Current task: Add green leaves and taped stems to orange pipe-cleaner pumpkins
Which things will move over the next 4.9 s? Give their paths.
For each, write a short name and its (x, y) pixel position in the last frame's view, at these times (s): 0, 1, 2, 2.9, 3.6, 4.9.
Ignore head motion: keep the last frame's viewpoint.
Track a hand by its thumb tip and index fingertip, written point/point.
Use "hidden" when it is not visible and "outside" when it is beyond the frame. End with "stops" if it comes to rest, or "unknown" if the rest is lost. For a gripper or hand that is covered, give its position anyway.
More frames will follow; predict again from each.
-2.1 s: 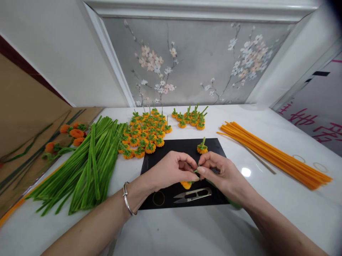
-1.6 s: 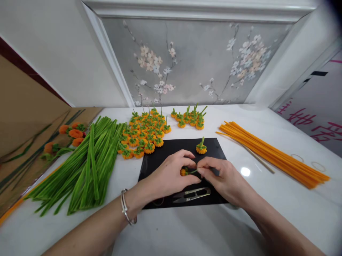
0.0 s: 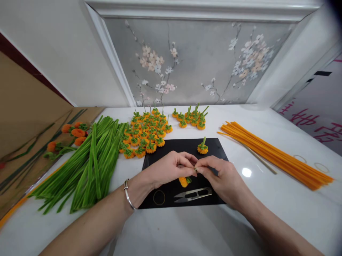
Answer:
orange pipe-cleaner pumpkin: (184, 181) (186, 170) (185, 175) (177, 174) (175, 175) (175, 172)
metal thread snips: (193, 195) (193, 195) (193, 195) (189, 195) (193, 194) (193, 172)
left hand: (196, 174)/(201, 178) (199, 174)/(194, 171) (196, 167)/(197, 165) (191, 165)/(189, 162) (186, 164)/(184, 162) (186, 161)/(187, 160)
right hand: (201, 166)/(196, 171) (203, 164)/(198, 170) (199, 163)/(199, 158) (197, 191)/(195, 194) (191, 176)/(185, 188) (195, 177)/(192, 175)

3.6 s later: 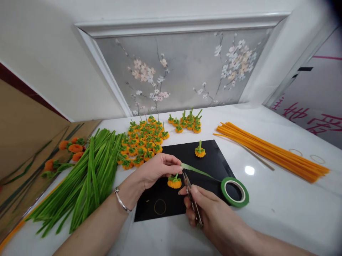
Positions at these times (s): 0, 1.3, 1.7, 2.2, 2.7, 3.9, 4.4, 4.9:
orange pipe-cleaner pumpkin: (174, 183) (174, 180) (175, 180) (181, 193) (183, 189) hidden (182, 177) (181, 175)
metal thread snips: (193, 201) (193, 177) (192, 185) (199, 192) stops
left hand: (185, 171)/(183, 169) (184, 168)/(185, 166) (186, 168)/(189, 167) (194, 183)/(200, 181) (193, 177)/(197, 179) (189, 178)/(192, 187) (194, 178)/(197, 182) (191, 174)/(195, 187)
right hand: (190, 182)/(185, 195) (195, 183)/(192, 181) (191, 188)/(192, 181) (202, 174)/(194, 179) (206, 166)/(200, 170) (199, 177)/(201, 187) (201, 174)/(198, 182) (197, 172)/(201, 180)

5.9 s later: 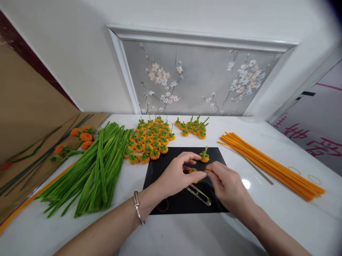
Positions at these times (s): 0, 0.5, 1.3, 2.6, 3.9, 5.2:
orange pipe-cleaner pumpkin: (192, 171) (179, 146) (170, 148) (185, 154) (182, 149) (181, 144)
left hand: (204, 173)/(202, 162) (183, 155)/(186, 159) (187, 162)/(192, 167) (186, 156)/(184, 146) (182, 152)/(180, 143) (180, 151)/(184, 146)
right hand: (210, 171)/(207, 178) (184, 137)/(186, 142) (171, 142)/(177, 145) (193, 150)/(187, 153) (191, 151)/(188, 148) (190, 144)/(187, 148)

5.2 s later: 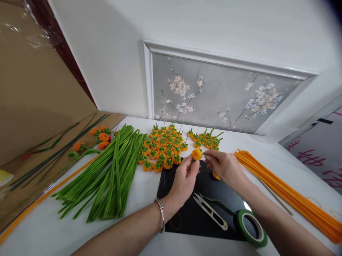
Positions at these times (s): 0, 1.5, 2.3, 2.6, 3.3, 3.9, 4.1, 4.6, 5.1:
orange pipe-cleaner pumpkin: (197, 154) (187, 151) stops
orange pipe-cleaner pumpkin: (216, 175) (216, 175) (216, 175) (216, 175) (216, 175) (216, 175) (219, 169) (209, 173) (210, 182)
metal thread snips: (211, 212) (211, 212) (225, 214) (229, 221) (259, 209) (263, 184) (256, 181) (260, 184) (276, 191)
left hand: (199, 163)/(201, 157) (205, 168)/(207, 165) (223, 218)/(229, 217) (219, 214)/(231, 222) (238, 201)/(247, 205) (220, 164)/(220, 159) (225, 165)/(225, 167) (217, 163)/(215, 166) (219, 175)/(215, 173)
right hand: (207, 156)/(203, 159) (232, 184)/(226, 184) (235, 185)/(232, 189) (238, 183)/(234, 188) (249, 202)/(239, 193) (262, 186)/(255, 185) (263, 188)/(258, 191) (255, 181)/(250, 179) (227, 185)/(226, 189)

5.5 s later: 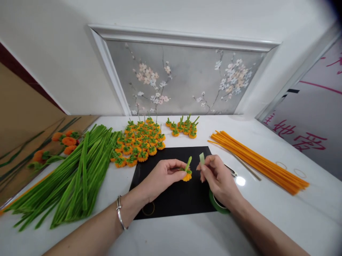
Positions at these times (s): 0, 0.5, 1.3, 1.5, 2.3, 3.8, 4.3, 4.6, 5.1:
orange pipe-cleaner pumpkin: (186, 176) (189, 178) (190, 176) (192, 179) (189, 176) (191, 179) stops
left hand: (189, 174)/(190, 169) (192, 172)/(189, 173) (190, 173)/(190, 171) (192, 178)/(194, 173) (190, 172)/(189, 171) (191, 178)/(190, 166) (192, 179)/(191, 175) (192, 179)/(190, 177) (191, 178)/(191, 169)
right hand: (202, 166)/(204, 167) (202, 173)/(201, 175) (202, 170)/(200, 159) (198, 174)/(197, 170) (203, 166)/(199, 165) (197, 169)/(195, 172) (195, 170)/(194, 174) stops

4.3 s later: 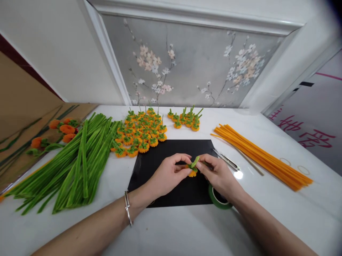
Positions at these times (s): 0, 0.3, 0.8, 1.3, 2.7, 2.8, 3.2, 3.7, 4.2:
left hand: (193, 171)/(192, 167) (193, 172)/(191, 169) (193, 171)/(192, 162) (194, 173)/(193, 164) (191, 168)/(194, 170) (192, 168)/(194, 169) (194, 164)/(193, 166) (195, 170)/(194, 169) (191, 167)/(192, 168)
right hand: (196, 162)/(195, 166) (197, 165)/(194, 169) (196, 165)/(193, 169) (198, 167)/(193, 168) (196, 167)/(200, 174) (196, 167)/(199, 174) (197, 164)/(199, 172) (197, 164)/(199, 175) (196, 166)/(193, 170)

